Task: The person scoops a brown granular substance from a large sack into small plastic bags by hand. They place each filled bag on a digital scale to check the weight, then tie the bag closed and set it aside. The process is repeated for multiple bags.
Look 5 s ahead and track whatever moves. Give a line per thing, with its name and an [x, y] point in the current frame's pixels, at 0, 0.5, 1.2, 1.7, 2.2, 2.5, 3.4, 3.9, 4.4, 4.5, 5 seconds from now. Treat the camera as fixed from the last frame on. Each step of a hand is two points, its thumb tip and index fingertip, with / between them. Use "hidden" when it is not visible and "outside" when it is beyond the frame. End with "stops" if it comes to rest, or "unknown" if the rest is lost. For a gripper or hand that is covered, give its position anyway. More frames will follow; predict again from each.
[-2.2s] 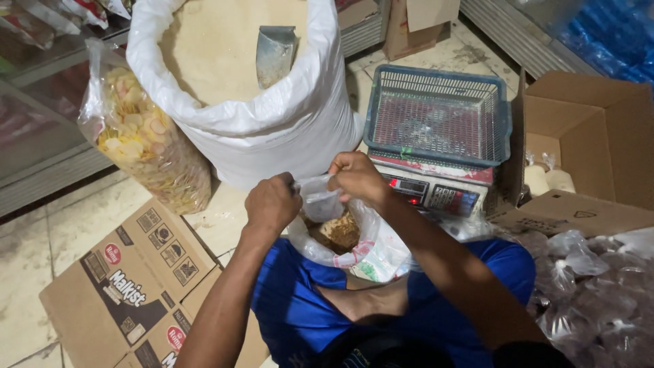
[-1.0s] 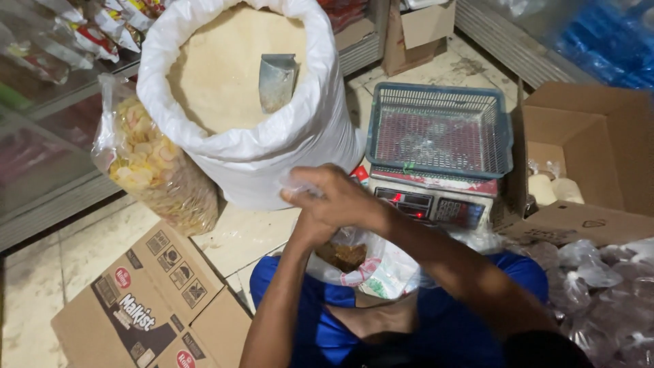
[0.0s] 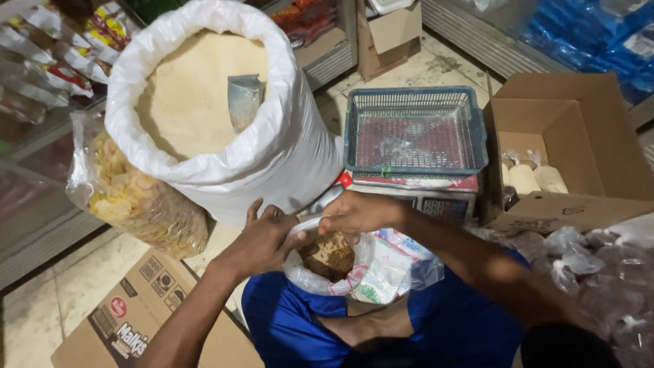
small clear bag of brown sugar: [310, 229] [318, 219] [371, 245] [321, 205] [317, 204] [308, 199] [303, 243] [281, 248] [270, 263] [281, 259] [313, 268]
left hand: [309, 239]/[296, 240] [295, 239]/[294, 236] [379, 214]/[390, 205] [313, 191]/[319, 182] [312, 196]/[310, 181] [304, 196]/[291, 184] [298, 226]/[291, 219] [272, 232]/[267, 225] [251, 241]/[263, 219] [267, 245]/[280, 238] [300, 274]/[307, 275]
right hand: [324, 225]/[316, 227] [348, 201]/[344, 196] [383, 210]/[380, 205] [323, 205]/[321, 194] [320, 200]/[317, 184] [315, 195]/[321, 180] [311, 234]/[304, 233] [283, 234]/[276, 240] [259, 236]/[243, 250] [256, 239]/[253, 250] [273, 268]/[285, 271]

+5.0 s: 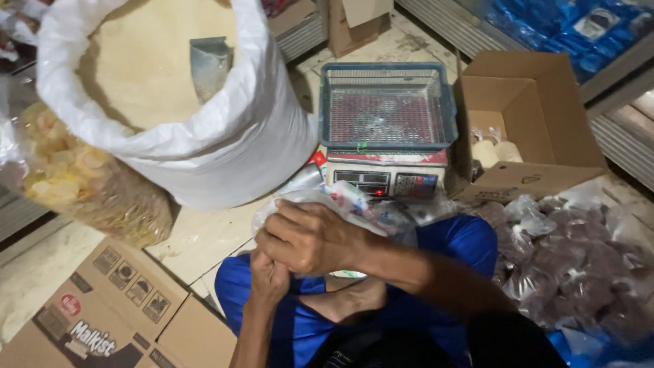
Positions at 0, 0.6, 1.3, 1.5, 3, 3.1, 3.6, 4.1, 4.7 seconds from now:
small clear bag of brown sugar: [297, 241] [324, 249] [603, 271] outside hidden hidden hidden hidden hidden
large open plastic bag of brown sugar: [281, 213] [281, 213] hidden hidden [307, 236] [309, 234] [304, 230] [299, 232] [296, 229]
left hand: [282, 248]/[289, 250] [297, 225]/[308, 220] [541, 274]/[529, 251] [486, 258]/[482, 242] [272, 235]/[259, 219] [274, 234]/[260, 216] [269, 224]/[255, 202] [280, 250]/[241, 234] [276, 247]/[245, 226]
right hand: [259, 239]/[271, 242] [352, 246]/[342, 227] [590, 281]/[621, 279] [630, 248]/outside [336, 220]/[343, 198] [338, 223]/[345, 197] [323, 214]/[330, 196] [319, 215]/[326, 200] [297, 230]/[290, 220]

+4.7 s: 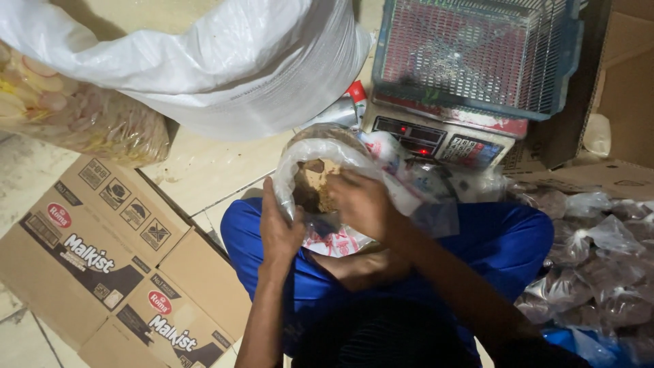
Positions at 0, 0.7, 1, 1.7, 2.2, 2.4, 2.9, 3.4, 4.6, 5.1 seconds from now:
small clear plastic bag: hidden hidden hidden hidden hidden hidden [390, 205] [392, 205] [405, 231] [338, 231]
large open plastic bag of brown sugar: [325, 187] [319, 189] [321, 194] [327, 186] [329, 191] [325, 189] [308, 183] stops
left hand: [301, 209]/[267, 178] [293, 216]/[260, 184] [294, 221]/[261, 188] [311, 205]/[278, 168] [301, 210]/[273, 174] [294, 209]/[266, 175] [271, 207]/[241, 197] [378, 252]/[372, 235] [360, 223]/[355, 206] [305, 225]/[303, 227]
right hand: [331, 198]/[324, 183] [306, 188]/[303, 181] [335, 184]/[337, 187] [339, 169]/[344, 170] [340, 194]/[343, 190] [323, 201]/[320, 198] [410, 196]/[407, 195] [403, 205]/[408, 208] [436, 234]/[422, 216] [361, 254]/[365, 204]

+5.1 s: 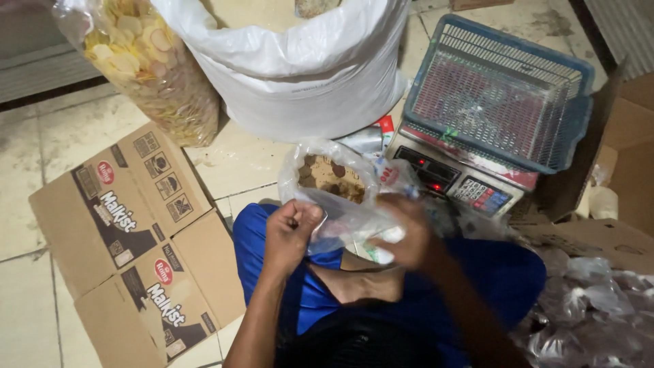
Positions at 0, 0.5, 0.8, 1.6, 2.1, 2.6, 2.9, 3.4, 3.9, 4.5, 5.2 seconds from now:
small clear plastic bag: [347, 222] [372, 243] [409, 235] [404, 266] [408, 252] [428, 244] [415, 239] [414, 233] [411, 226] [412, 223] [420, 226]
left hand: [320, 211]/[317, 213] [363, 276]/[357, 244] [347, 276]/[347, 274] [401, 287]/[380, 288] [399, 264]/[400, 264] [396, 265]/[407, 260] [402, 230]/[402, 228] [401, 210]/[391, 230] [394, 226]/[389, 242] [402, 230]/[392, 210] [400, 229]/[404, 211]
right hand: [363, 250]/[376, 206] [407, 229]/[388, 238] [458, 210]/[446, 208] [422, 284]/[417, 275] [406, 274]/[411, 260] [432, 262]/[434, 250] [428, 240]/[422, 228] [430, 243]/[412, 236] [399, 261]/[421, 227] [432, 251]/[423, 249] [434, 231]/[430, 223]

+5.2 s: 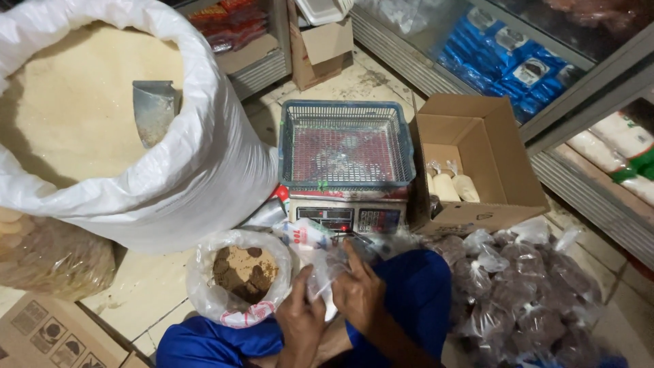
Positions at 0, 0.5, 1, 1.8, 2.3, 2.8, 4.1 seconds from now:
small clear plastic bag: [323, 276] [148, 315] outside [143, 366] [148, 357] [196, 299] [155, 315]
brown sugar chunk: hidden hidden hidden hidden [254, 293] [216, 276] hidden
left hand: [311, 286]/[307, 268] [130, 340]/[110, 325] outside outside outside/[122, 354] [183, 290]/[183, 294] [150, 318]/[165, 291]
right hand: [335, 275]/[332, 269] [202, 310]/[190, 308] [244, 282]/[237, 256] [235, 305]/[229, 282] [245, 305]/[247, 293] [214, 281]/[208, 260] [172, 324]/[170, 297]

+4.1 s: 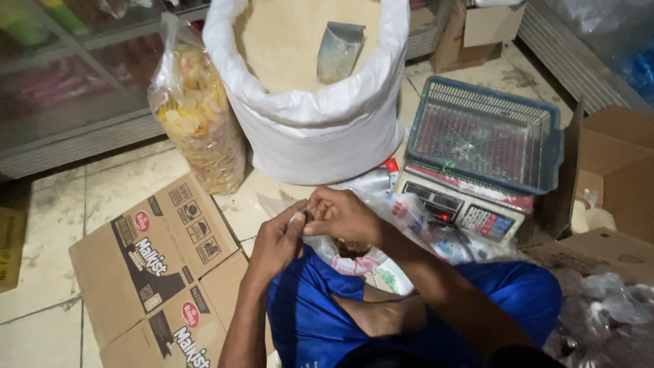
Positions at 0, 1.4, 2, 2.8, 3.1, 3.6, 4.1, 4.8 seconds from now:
small clear plastic bag: [298, 217] [290, 231] [294, 232] [297, 211] [326, 202] [359, 210] [335, 210] [290, 228]
brown sugar chunk: hidden hidden [351, 236] [346, 220] [347, 179] [367, 195] hidden hidden
left hand: [299, 216]/[309, 201] [278, 228]/[279, 215] [284, 226]/[285, 216] [284, 199]/[284, 190] [316, 177]/[320, 174] [346, 180]/[362, 186] [332, 196]/[328, 188] [283, 223]/[288, 224]
right hand: [308, 229]/[310, 208] [345, 227]/[346, 231] [346, 231]/[345, 231] [344, 221]/[341, 211] [343, 187]/[340, 160] [370, 194]/[354, 189] [338, 192]/[333, 192] [356, 237]/[360, 233]

